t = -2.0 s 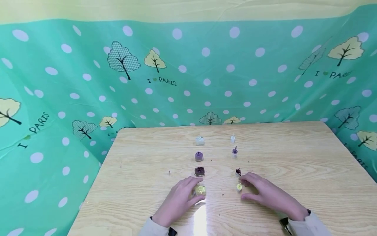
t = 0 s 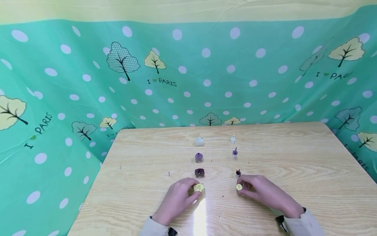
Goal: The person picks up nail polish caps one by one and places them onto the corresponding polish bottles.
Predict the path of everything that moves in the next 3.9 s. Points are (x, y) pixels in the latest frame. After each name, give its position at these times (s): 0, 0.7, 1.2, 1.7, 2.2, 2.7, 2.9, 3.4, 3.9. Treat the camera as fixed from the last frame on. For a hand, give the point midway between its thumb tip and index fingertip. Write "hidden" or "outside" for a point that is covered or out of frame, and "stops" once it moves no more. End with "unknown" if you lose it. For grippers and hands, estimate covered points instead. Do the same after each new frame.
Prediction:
yellow nail polish bottle: (199, 188) (198, 181) (200, 176) (203, 176) (205, 178) (205, 179) (206, 179) stops
white cap with yellow brush: (239, 187) (240, 179) (235, 173) (230, 173) (226, 175) (222, 176) stops
left hand: (199, 192) (198, 183) (202, 179) (205, 180) (206, 181) (207, 182) (207, 181) stops
right hand: (236, 191) (237, 183) (233, 176) (227, 177) (223, 179) (219, 180) stops

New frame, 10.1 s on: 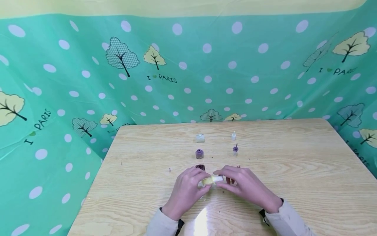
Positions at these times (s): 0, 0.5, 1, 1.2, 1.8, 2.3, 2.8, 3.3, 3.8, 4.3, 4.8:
yellow nail polish bottle: (207, 181) (207, 180) (207, 179) (206, 178) (205, 179) (202, 181) (201, 186) (202, 188) stops
white cap with yellow brush: (218, 178) (218, 179) (217, 176) (217, 176) (216, 176) (212, 179) (209, 184) (206, 186) stops
left hand: (209, 183) (210, 183) (209, 179) (208, 180) (207, 180) (204, 183) (202, 189) (201, 191) (200, 192) (194, 185) (193, 177)
right hand: (214, 182) (215, 182) (214, 180) (214, 180) (214, 180) (217, 182) (222, 186) (227, 186) (233, 184) (240, 180) (242, 175)

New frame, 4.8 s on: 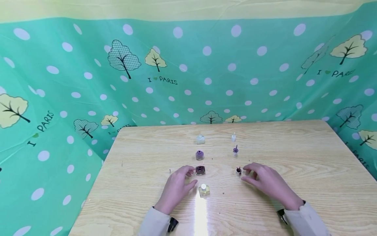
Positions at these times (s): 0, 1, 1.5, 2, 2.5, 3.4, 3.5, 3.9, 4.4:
white cap with dark red brush: (239, 171) (238, 171) (238, 171) (238, 169) (237, 167) (233, 166) (230, 166) (226, 168) (223, 169)
left hand: (194, 177) (196, 172) (197, 172) (196, 171) (194, 172) (196, 171) (197, 171) (200, 171) (202, 172)
right hand: (242, 176) (235, 174) (235, 175) (235, 172) (235, 171) (228, 168) (226, 169) (222, 171) (219, 171)

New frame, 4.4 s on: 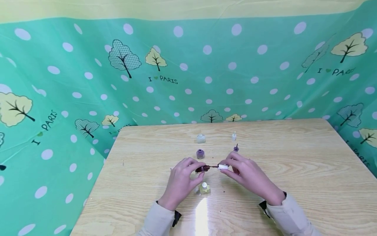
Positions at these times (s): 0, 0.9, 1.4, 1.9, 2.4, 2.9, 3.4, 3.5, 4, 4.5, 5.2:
white cap with dark red brush: (223, 167) (218, 169) (217, 168) (215, 170) (217, 169) (217, 170) (215, 171) stops
right hand: (219, 170) (214, 172) (212, 171) (216, 174) (214, 170) (217, 174) (216, 173) (215, 172) stops

